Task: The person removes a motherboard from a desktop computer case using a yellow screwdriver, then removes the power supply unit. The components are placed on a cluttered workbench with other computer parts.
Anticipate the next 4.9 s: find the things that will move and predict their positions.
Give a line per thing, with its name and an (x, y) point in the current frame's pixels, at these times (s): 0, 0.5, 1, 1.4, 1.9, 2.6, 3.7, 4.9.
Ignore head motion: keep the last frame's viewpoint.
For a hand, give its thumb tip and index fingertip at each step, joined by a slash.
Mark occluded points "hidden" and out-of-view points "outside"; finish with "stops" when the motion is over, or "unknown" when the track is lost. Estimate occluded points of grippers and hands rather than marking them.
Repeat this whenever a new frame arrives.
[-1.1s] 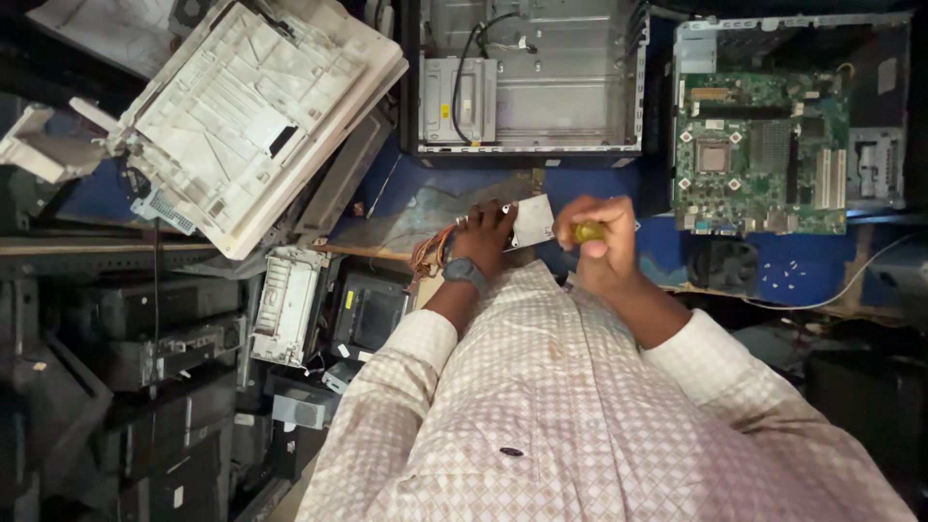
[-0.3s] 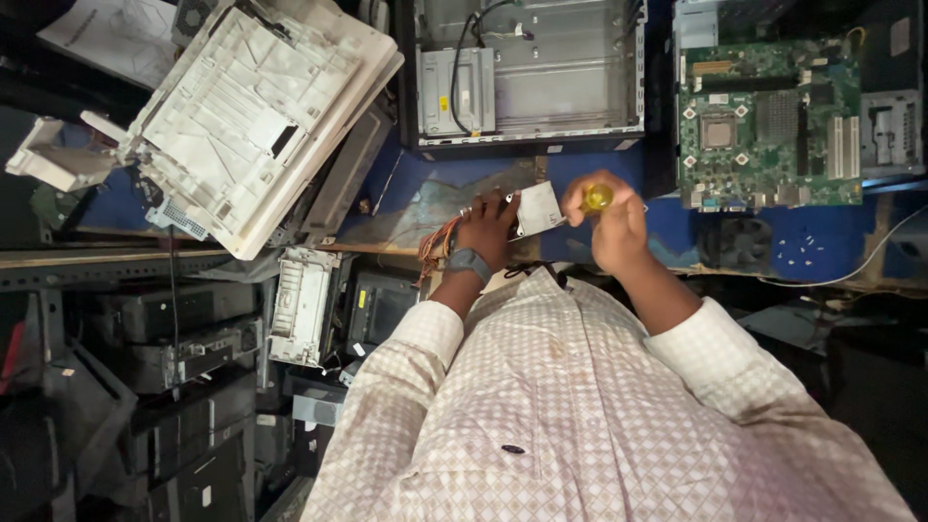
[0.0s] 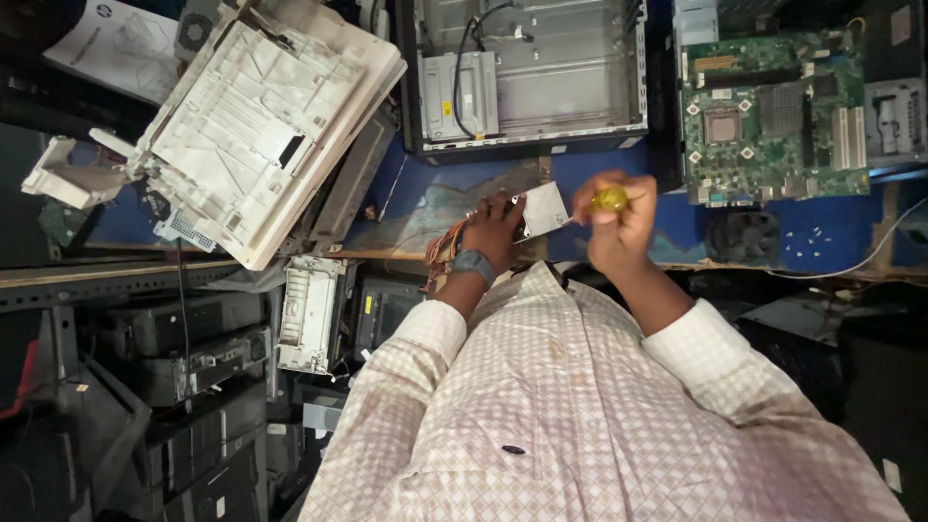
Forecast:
yellow screwdriver: (605, 200) (596, 196) (593, 201) (577, 211) (578, 200) (518, 224) (478, 235) (443, 240)
left hand: (519, 248)/(523, 195) (515, 250)/(523, 195) (511, 246)/(518, 192) (569, 241)/(568, 218) (571, 225)/(573, 211) (552, 228)/(564, 222) (555, 247)/(557, 239) (518, 247)/(515, 235)
right hand: (601, 217)/(607, 193) (590, 213)/(589, 190) (603, 211)/(582, 195) (592, 193)/(564, 198) (573, 216)/(586, 188) (623, 213)/(615, 208) (770, 266)/(774, 253) (724, 293)/(720, 290)

